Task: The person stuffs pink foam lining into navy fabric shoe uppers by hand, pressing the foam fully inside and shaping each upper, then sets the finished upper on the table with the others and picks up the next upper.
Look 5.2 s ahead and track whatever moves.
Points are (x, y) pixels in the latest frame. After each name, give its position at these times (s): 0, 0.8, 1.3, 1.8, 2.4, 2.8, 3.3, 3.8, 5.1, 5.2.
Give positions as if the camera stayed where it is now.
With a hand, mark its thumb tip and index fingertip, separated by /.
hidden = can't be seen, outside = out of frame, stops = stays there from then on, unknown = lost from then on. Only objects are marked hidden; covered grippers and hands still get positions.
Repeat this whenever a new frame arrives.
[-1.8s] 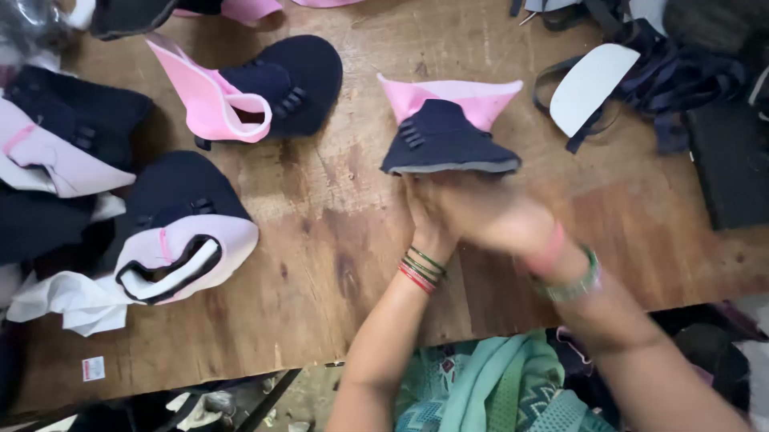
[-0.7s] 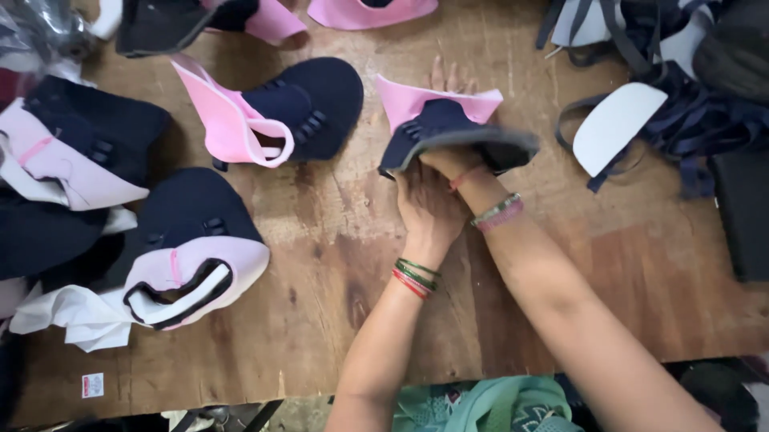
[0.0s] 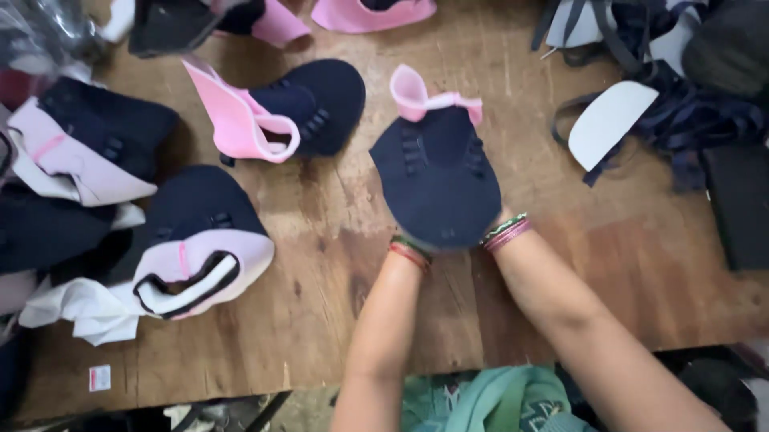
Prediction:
navy shoe upper with pink foam lining: (437, 160) (437, 142) (425, 151) (409, 174) (420, 193) (413, 186) (403, 150) (431, 164) (479, 119) (483, 121)
left hand: (451, 164)/(437, 143) (416, 166)/(421, 161) (422, 165)/(424, 144) (400, 187)/(392, 167) (396, 218)/(397, 196) (422, 198)/(406, 169) (419, 230)/(400, 195) (421, 212)/(412, 178) (436, 167)/(443, 147) (435, 168)/(440, 149)
right hand: (419, 112)/(425, 97) (412, 183)/(407, 156) (397, 219)/(405, 174) (394, 221)/(397, 180) (429, 231)/(423, 200) (425, 230)/(421, 203) (388, 194)/(387, 183) (401, 187)/(393, 163) (449, 146)/(427, 129) (441, 143)/(430, 128)

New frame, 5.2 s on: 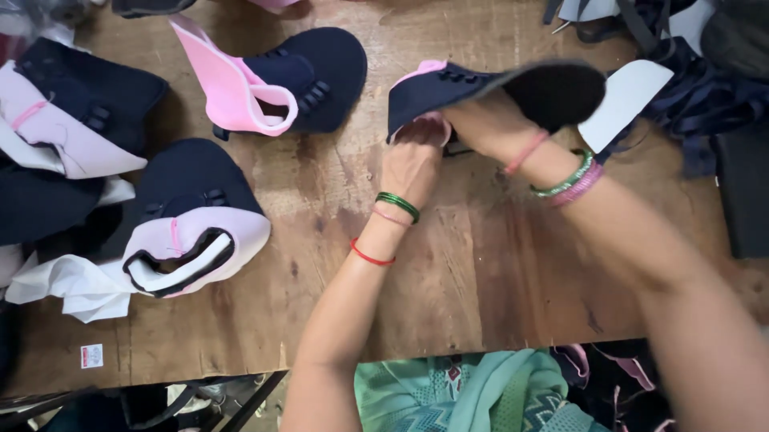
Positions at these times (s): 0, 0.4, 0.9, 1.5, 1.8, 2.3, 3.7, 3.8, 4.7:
navy shoe upper with pink foam lining: (487, 96) (479, 116) (490, 128) (485, 160) (486, 163) (442, 130) (485, 134) (483, 132) (486, 138)
left hand: (434, 146)/(440, 126) (442, 153)/(445, 129) (436, 141)/(439, 138) (476, 213)/(464, 175) (478, 223)/(464, 182) (460, 221)/(447, 184) (460, 180)/(457, 150) (467, 173)/(463, 140) (434, 214)/(434, 196)
right hand: (442, 119)/(430, 103) (454, 158)/(448, 142) (457, 144)/(446, 114) (472, 223)/(470, 175) (477, 214)/(472, 170) (395, 148)/(393, 107) (488, 167)/(473, 150) (492, 172)/(473, 160) (417, 162)/(418, 132)

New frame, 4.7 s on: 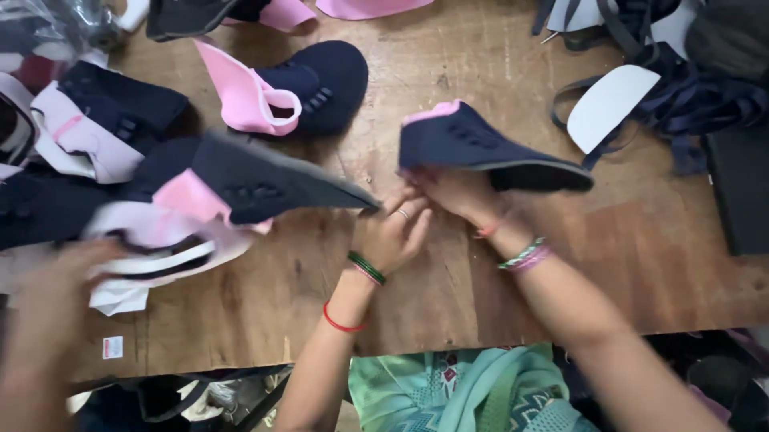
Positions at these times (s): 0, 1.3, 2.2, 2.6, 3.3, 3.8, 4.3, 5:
navy shoe upper with pink foam lining: (475, 146) (436, 134) (423, 134) (421, 141) (433, 136) (429, 156) (442, 146) (409, 129)
left hand: (425, 213)/(424, 197) (463, 136)/(480, 121) (445, 143)/(448, 128) (443, 157)/(446, 139) (436, 137)/(445, 111) (437, 182)/(438, 164) (445, 214)/(445, 197) (413, 144)/(416, 143)
right hand: (411, 169)/(412, 142) (455, 170)/(463, 136) (472, 152)/(454, 127) (454, 153)/(451, 133) (461, 158)/(452, 142) (440, 199)/(451, 164) (437, 157)/(436, 137) (427, 163)/(445, 118)

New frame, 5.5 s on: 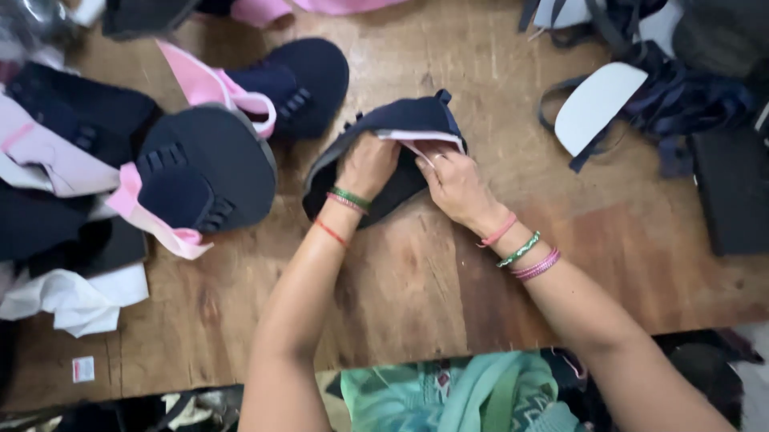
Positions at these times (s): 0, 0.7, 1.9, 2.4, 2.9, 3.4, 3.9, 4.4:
navy shoe upper with pink foam lining: (384, 142) (389, 162) (408, 180) (391, 169) (397, 150) (390, 161) (407, 154) (427, 142)
left hand: (396, 147)/(398, 140) (378, 203)/(391, 197) (409, 225)/(412, 193) (451, 185)/(454, 175) (444, 163)/(437, 137) (410, 235)/(403, 200) (399, 208)/(392, 191) (427, 191)/(436, 174)
right hand: (424, 165)/(420, 153) (393, 242)/(400, 172) (428, 261)/(420, 208) (407, 254)/(404, 203) (408, 232)/(417, 194) (394, 166)/(394, 152) (412, 200)/(398, 172) (423, 190)/(420, 164)

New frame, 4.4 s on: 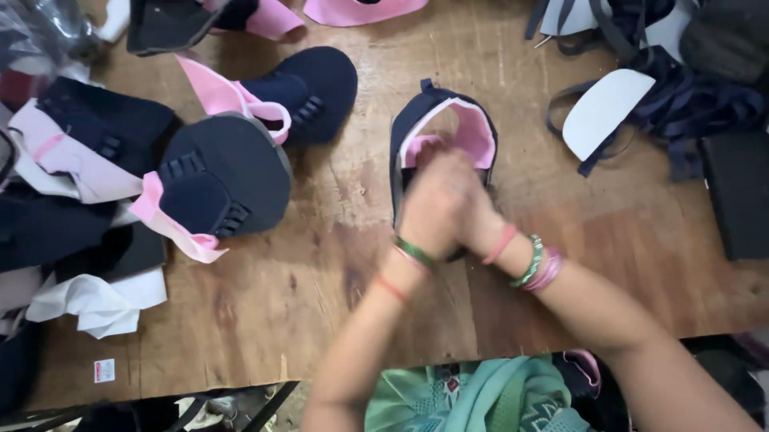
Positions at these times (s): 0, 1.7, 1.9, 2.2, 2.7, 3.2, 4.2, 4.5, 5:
navy shoe upper with pink foam lining: hidden (485, 117) (485, 117) (481, 96) (442, 192) (434, 242) (451, 157) (465, 140) (439, 151)
right hand: (439, 191)/(436, 166) (701, 307)/(720, 321) (590, 246)/(593, 231) (447, 130)/(452, 96) (540, 197)/(522, 180) (418, 147)/(411, 159) (485, 178)/(486, 156) (489, 191)/(490, 155) (481, 194)/(489, 156)

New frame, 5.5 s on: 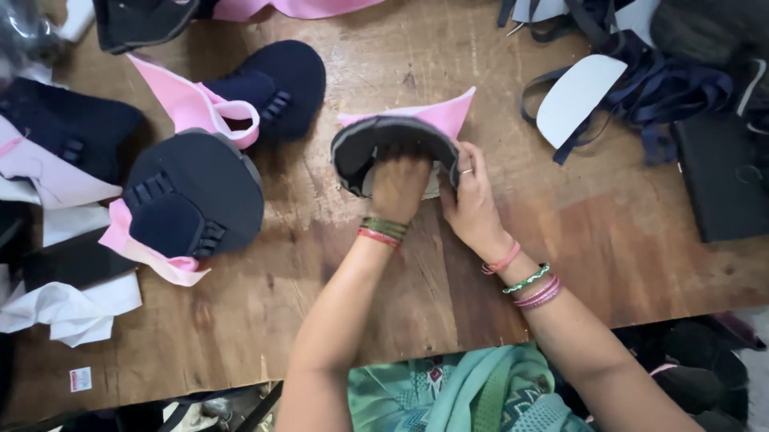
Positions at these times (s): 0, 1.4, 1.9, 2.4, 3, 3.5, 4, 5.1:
navy shoe upper with pink foam lining: (399, 144) (401, 136) (397, 134) (397, 142) (404, 126) (430, 95) (425, 115) (425, 72)
left hand: (421, 164)/(418, 163) (417, 160)/(418, 150) (410, 170)/(413, 162) (419, 165)/(417, 151) (444, 173)/(420, 139) (443, 162)/(418, 125) (439, 154)/(420, 124) (445, 135)/(427, 108)
right hand: (447, 178)/(449, 136) (445, 175)/(453, 138) (443, 175)/(450, 139) (450, 181)/(451, 145) (399, 258)/(382, 248) (425, 140)/(417, 122) (446, 155)/(442, 144) (397, 95)/(396, 76)

